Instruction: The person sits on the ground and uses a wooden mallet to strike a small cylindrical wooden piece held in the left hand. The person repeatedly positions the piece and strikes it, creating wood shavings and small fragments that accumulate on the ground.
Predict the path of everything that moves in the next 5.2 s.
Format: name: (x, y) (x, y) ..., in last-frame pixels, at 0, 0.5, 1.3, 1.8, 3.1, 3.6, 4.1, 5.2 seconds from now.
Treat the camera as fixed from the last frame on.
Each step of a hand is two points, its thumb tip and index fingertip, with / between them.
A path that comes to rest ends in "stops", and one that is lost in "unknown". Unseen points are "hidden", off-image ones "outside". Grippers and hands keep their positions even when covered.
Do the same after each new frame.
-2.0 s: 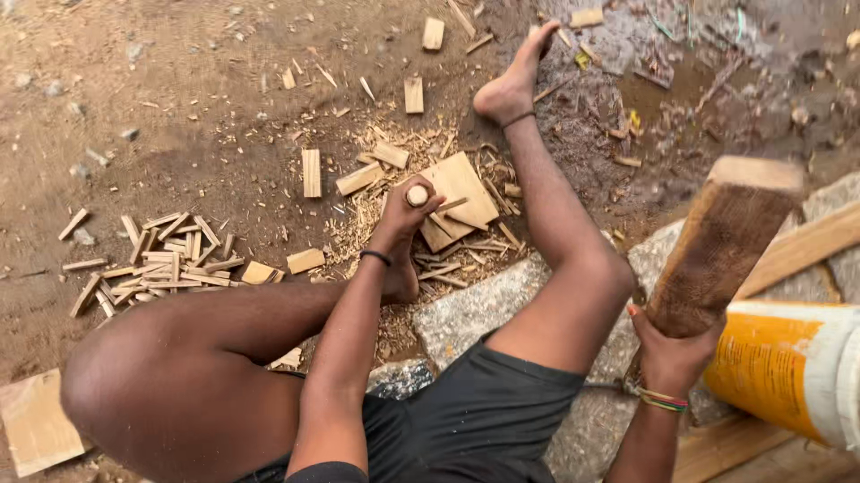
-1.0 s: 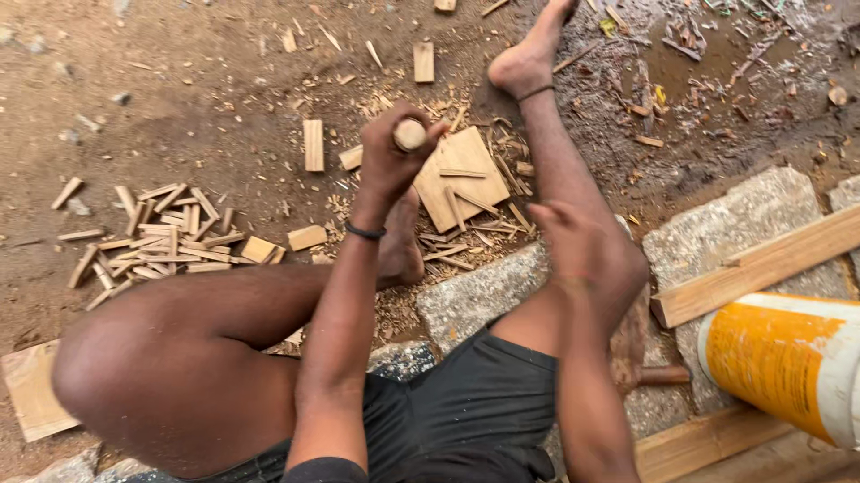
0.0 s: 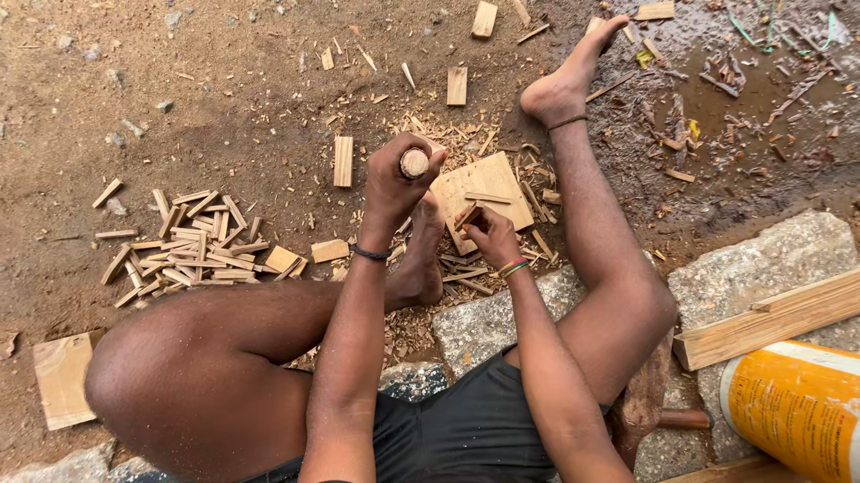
chisel with round wooden handle: (414, 164) (413, 172) (401, 165) (401, 167) (436, 125) (293, 107) (321, 140) (309, 165)
thin split wood stick: (466, 216) (473, 213) (535, 193) (513, 212) (488, 211) hidden hidden hidden
thin split wood stick: (499, 227) (499, 227) (499, 227) (499, 227) (499, 227) (480, 219) (464, 216) hidden
thin split wood stick: (488, 199) (488, 199) (488, 199) (488, 199) (488, 199) (488, 199) (457, 206) hidden
left hand: (445, 156)/(426, 159) (444, 162)/(425, 163) (430, 158)/(413, 156) (431, 160)/(413, 159) (447, 121)/(437, 112) (351, 119)/(326, 121) (354, 162)/(351, 144) (344, 191)/(346, 176)
right hand: (465, 227)/(462, 218) (463, 221)/(474, 212) (527, 209)/(533, 206) (523, 218)/(527, 209) (486, 228)/(487, 221) (479, 231)/(503, 178) (467, 229)/(473, 202) (416, 206)/(422, 196)

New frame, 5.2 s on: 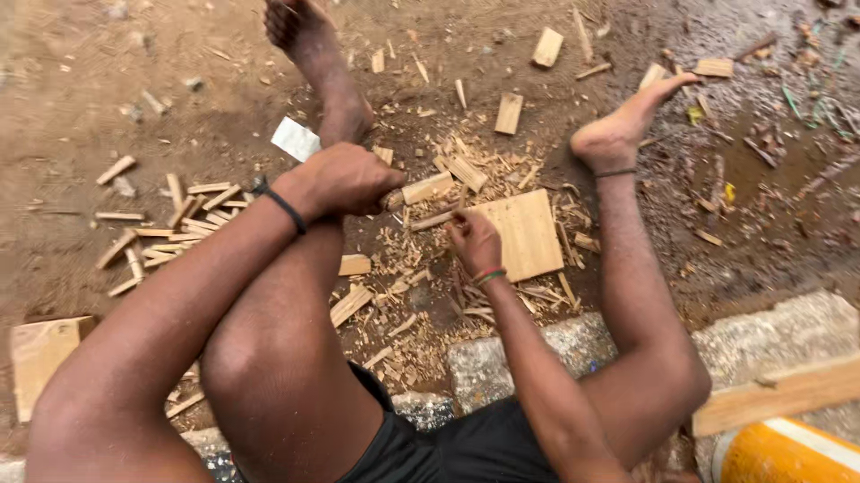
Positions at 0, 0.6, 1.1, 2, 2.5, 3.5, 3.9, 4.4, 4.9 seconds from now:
chisel with round wooden handle: (349, 174) (352, 186) (353, 171) (352, 172) (515, 201) (542, 259) (490, 222) (413, 200) (414, 211)
small rectangular wood block: (383, 157) (383, 157) (436, 182) (543, 294) (635, 411) (568, 290) (554, 264) (522, 248) (523, 248)
left hand: (381, 205)/(385, 190) (378, 209)/(383, 198) (381, 193)/(391, 183) (390, 194)/(392, 180) (564, 274)/(641, 234) (562, 300)/(584, 286) (520, 239)/(558, 218) (454, 215)/(458, 194) (451, 228)/(454, 209)
right hand: (446, 225)/(452, 216) (395, 186)/(402, 176) (415, 203)/(418, 194) (509, 270)/(501, 250) (561, 299)/(543, 297) (544, 294)/(555, 262) (508, 243)/(519, 219) (488, 234)/(490, 213) (491, 234)/(488, 216)

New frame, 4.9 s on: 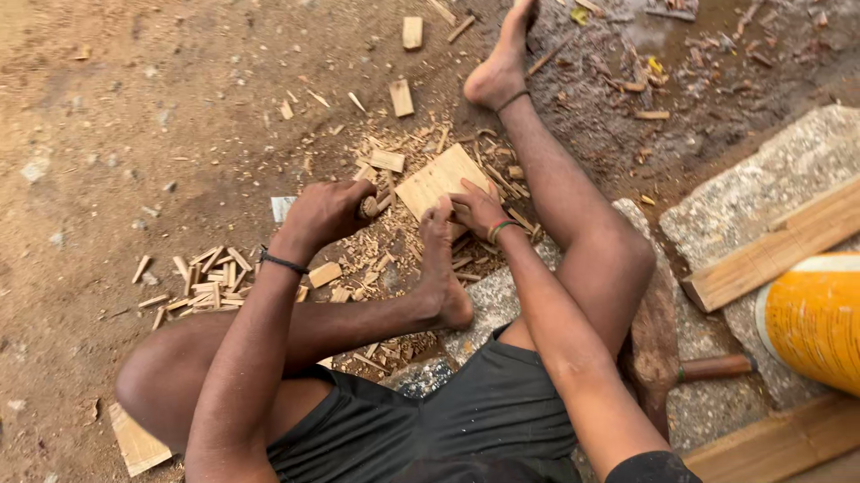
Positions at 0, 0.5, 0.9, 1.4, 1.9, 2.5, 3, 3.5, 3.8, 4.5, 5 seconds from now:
chisel with round wooden handle: (333, 208) (461, 157) (482, 170) (484, 179) (483, 191) (484, 204) (464, 201) (464, 207) (471, 215) (369, 174) (382, 175)
left hand: (375, 212)/(367, 194) (500, 160)/(484, 152) (512, 175)/(501, 167) (511, 181)/(498, 171) (507, 192)/(498, 185) (509, 209)/(502, 196) (498, 206)/(480, 169) (490, 213)/(486, 200) (479, 227)/(483, 201) (391, 164)/(379, 167) (411, 164)/(396, 167)
right hand: (457, 213)/(450, 198) (553, 195)/(560, 179) (550, 221)/(555, 212) (546, 177)/(549, 169) (529, 113)/(516, 82) (454, 116)/(455, 126) (415, 158)/(448, 172) (413, 176)/(445, 185) (453, 199)/(448, 185) (474, 214)/(463, 199) (467, 206)/(462, 191)

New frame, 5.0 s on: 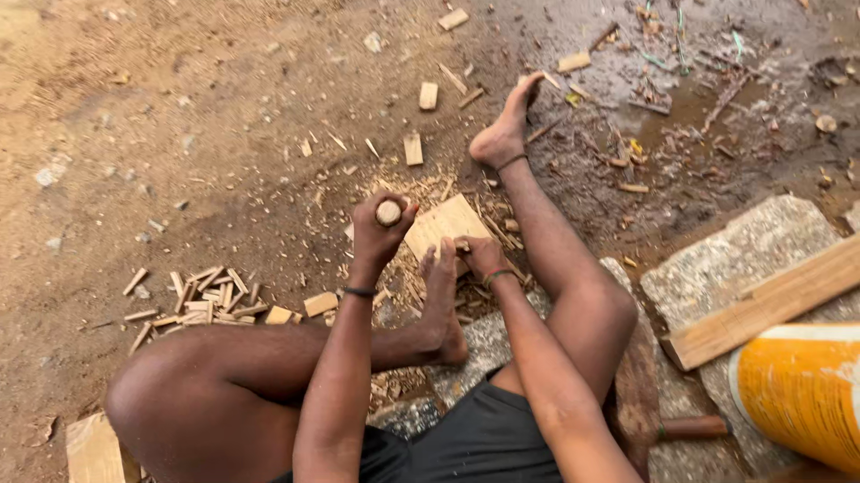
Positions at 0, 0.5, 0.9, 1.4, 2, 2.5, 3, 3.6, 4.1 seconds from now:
wooden mallet: (636, 398) (636, 398) (636, 398) (657, 389) (646, 392) (725, 407) (768, 236) (561, 213) (612, 182)
chisel with round wooden handle: (388, 213) (392, 209) (471, 201) (491, 217) (488, 207) (500, 221) (504, 216) (491, 232) (488, 233)
left hand: (416, 206)/(402, 207) (420, 203)/(406, 204) (504, 206)/(488, 199) (519, 226)/(503, 216) (514, 208)/(498, 206) (521, 231)/(509, 221) (524, 228)/(508, 218) (509, 249)/(506, 232) (506, 246)/(503, 237)
right hand: (460, 252)/(457, 238) (455, 248)/(452, 234) (647, 331)/(655, 326) (643, 411)/(685, 412) (619, 443)/(685, 424) (657, 452)/(710, 452) (674, 311)/(709, 298) (583, 290)/(636, 242) (620, 280)/(700, 239)

